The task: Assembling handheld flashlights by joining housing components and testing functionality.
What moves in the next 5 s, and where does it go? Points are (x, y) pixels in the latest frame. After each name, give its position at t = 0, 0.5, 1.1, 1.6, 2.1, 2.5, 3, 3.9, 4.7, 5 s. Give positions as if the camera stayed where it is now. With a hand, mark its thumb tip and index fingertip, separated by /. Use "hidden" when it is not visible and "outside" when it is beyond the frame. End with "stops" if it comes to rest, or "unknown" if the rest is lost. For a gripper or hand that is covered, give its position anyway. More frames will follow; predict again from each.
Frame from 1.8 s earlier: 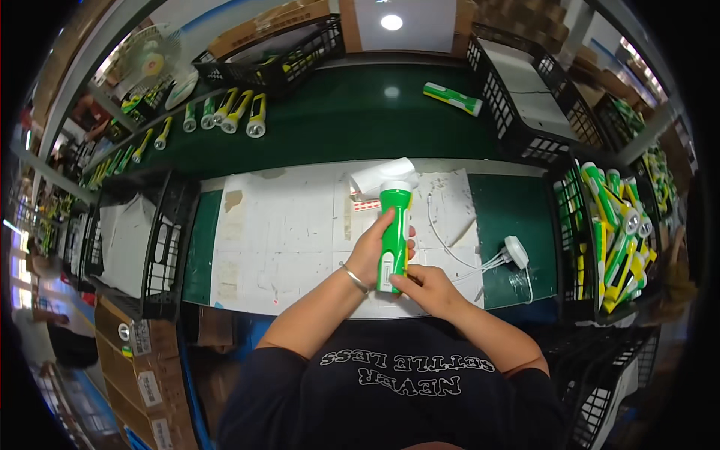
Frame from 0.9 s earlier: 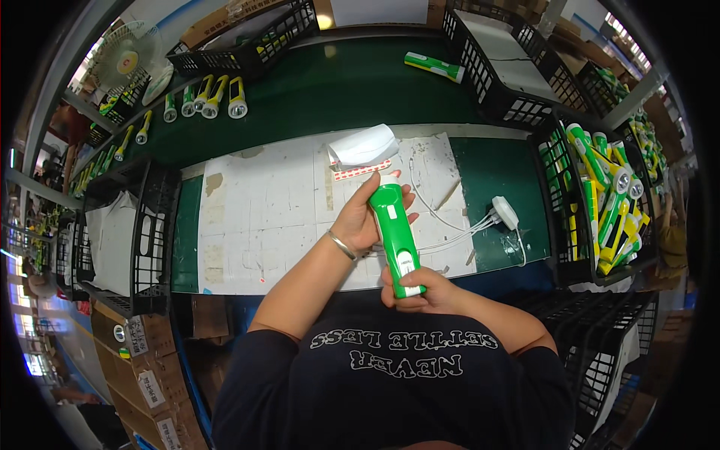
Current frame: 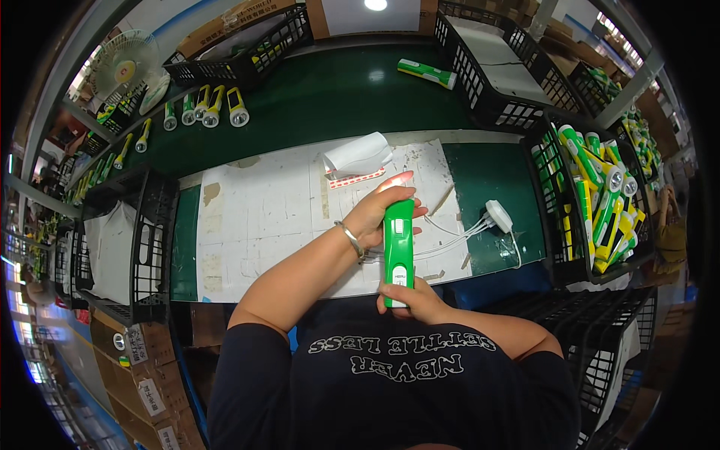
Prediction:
green and yellow flashlight: (398, 245) (393, 258) (400, 245) (369, 210) (359, 209) (367, 214) (377, 223) (353, 209) (370, 199) (371, 202)
thin metal pick tool: hidden hidden hidden (402, 226) (385, 274) (387, 234) (417, 201) hidden hidden hidden
white charging cable: (443, 229) (443, 229) (443, 229) (443, 229) (443, 229) (443, 229) (436, 224) (427, 217) (404, 192) (404, 192)
left hand: (411, 195)/(408, 182) (411, 204)/(414, 194) (396, 214)/(411, 219) (367, 187)/(376, 193) (337, 185)/(368, 191) (367, 195)/(373, 189) (368, 246)/(368, 214) (368, 225)/(351, 201) (375, 221)/(358, 183) (377, 225)/(362, 188)
right hand: (381, 290)/(379, 298) (373, 297)/(376, 308) (383, 288)/(381, 292) (410, 240)/(409, 237) (388, 286)/(389, 281) (377, 237)/(386, 216) (403, 221)/(400, 194) (403, 181)/(412, 180) (389, 206)/(391, 208) (389, 205)/(392, 209)

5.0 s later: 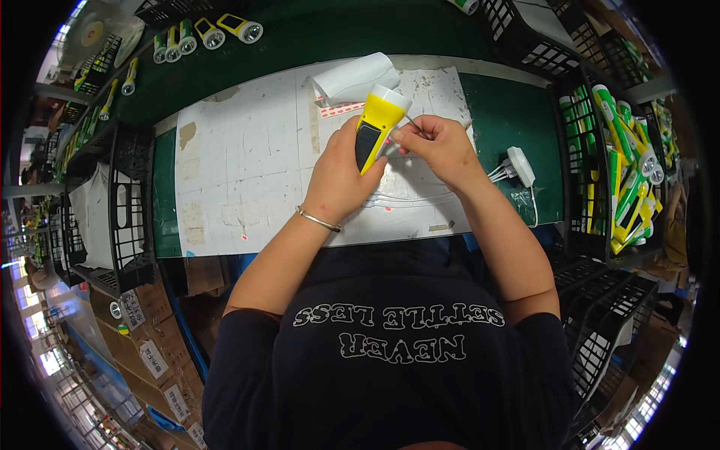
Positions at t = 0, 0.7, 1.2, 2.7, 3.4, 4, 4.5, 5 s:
green and yellow flashlight: (374, 135) (622, 115) (631, 182) stops
green and yellow flashlight: (240, 28) (240, 28) (246, 22) (383, 154) (381, 164) (380, 173) (343, 153) (372, 148)
white charging cable: (415, 125) (419, 185) (419, 185) (419, 185) (419, 185) (419, 185) (387, 156) (419, 131)
left hand: (380, 162)/(363, 117) (320, 112)/(321, 78) (281, 47)/(260, 19) (382, 120)/(394, 121) (370, 119)/(392, 124) (355, 205)/(361, 164) (360, 183)/(347, 146) (383, 178)/(363, 131)
right hand: (396, 140)/(399, 144) (598, 152)/(608, 159) (635, 214)/(647, 213) (431, 192)/(432, 188) (384, 202)/(418, 200) (422, 187)/(412, 130) (382, 160)/(389, 136) (403, 145)/(404, 147)

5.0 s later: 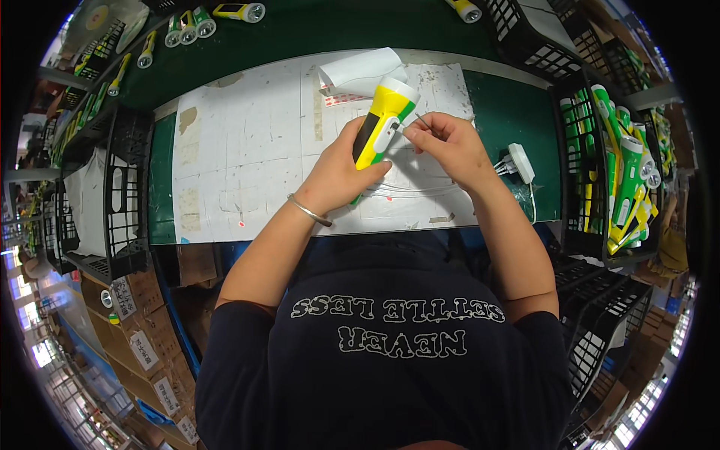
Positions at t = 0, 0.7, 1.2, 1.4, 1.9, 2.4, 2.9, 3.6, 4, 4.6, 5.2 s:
green and yellow flashlight: (377, 135) (383, 134) (370, 98) (532, 82) (632, 170) (643, 174) hidden hidden hidden hidden hidden
green and yellow flashlight: (464, 9) (464, 9) (464, 9) (464, 9) (464, 9) (464, 9) (464, 9) (403, 56) (381, 151) (377, 144) (364, 127)
thin metal pick tool: hidden hidden hidden hidden hidden hidden hidden hidden hidden (418, 166) (379, 262)
white charging cable: (423, 123) (426, 133) (429, 162) (430, 176) stops
left hand: (385, 167)/(368, 120) (385, 163)/(366, 115) (379, 120)/(373, 89) (367, 113)/(374, 70) (367, 117)/(378, 88) (361, 115)/(369, 91) (381, 108)/(388, 90) (348, 81)/(407, 103) (379, 122)/(403, 135) (374, 111)/(391, 127) (341, 93)/(379, 108)
right hand: (407, 134)/(408, 137) (408, 140)/(411, 146) (393, 176)/(404, 139) (521, 164)/(531, 144) (617, 194)/(636, 198) (631, 193)/(646, 197) (606, 73)/(617, 65) (472, 66)/(438, 44) (435, 140)/(432, 117) (428, 171)/(431, 175) (391, 250)/(402, 243)

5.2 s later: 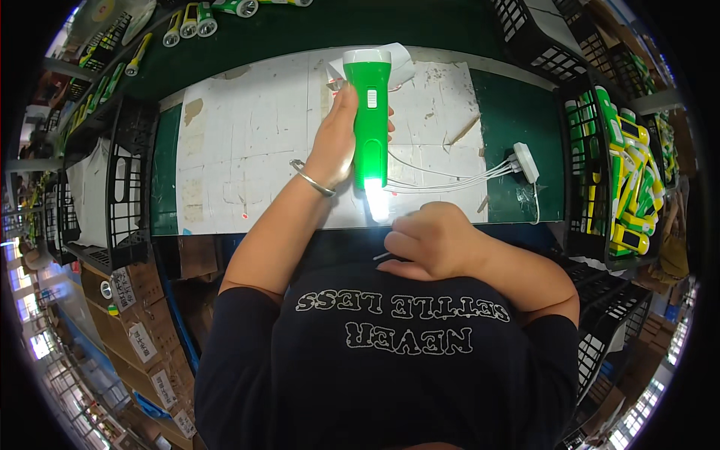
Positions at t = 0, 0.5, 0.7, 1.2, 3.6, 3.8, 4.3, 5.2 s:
green and yellow flashlight: (369, 120) (377, 156) (388, 154) (351, 131) hidden hidden hidden hidden
green and yellow flashlight: (287, 2) (287, 2) hidden hidden outside outside (393, 108) (385, 145)
thin metal pick tool: (382, 255) (429, 123) hidden hidden hidden hidden hidden (419, 163)
white charging cable: (430, 172) (430, 172) (430, 172) (405, 173) (435, 164) (435, 164) (435, 164) hidden
left hand: (346, 86)/(384, 103) (391, 149)/(386, 131) (369, 183)/(371, 146) (355, 178)/(340, 139) (319, 4)/outside outside (371, 83)/(409, 92) (375, 109)/(392, 119)
right hand: (394, 244)/(406, 237) (420, 140)/(439, 134) (424, 173)/(417, 116) (391, 147)/(397, 125) (625, 226)/(629, 227) (644, 232)/(648, 230) (512, 152)/(522, 130) (432, 179)/(436, 174)

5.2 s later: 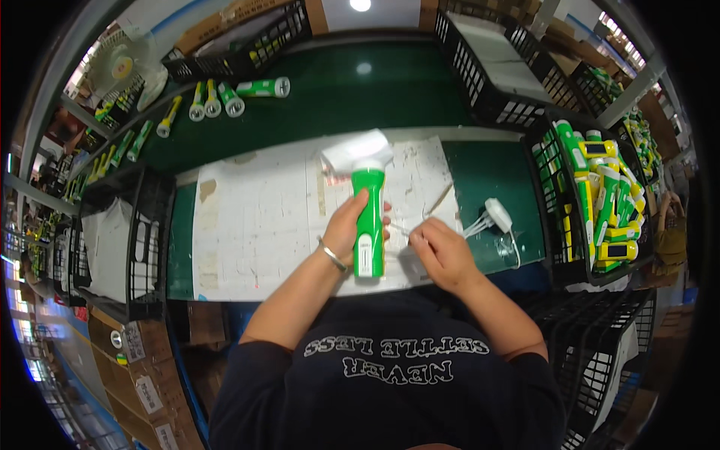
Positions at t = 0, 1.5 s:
left hand: (362, 190)/(378, 196) (383, 213)/(379, 196)
right hand: (412, 243)/(416, 238) (394, 229)/(422, 230)

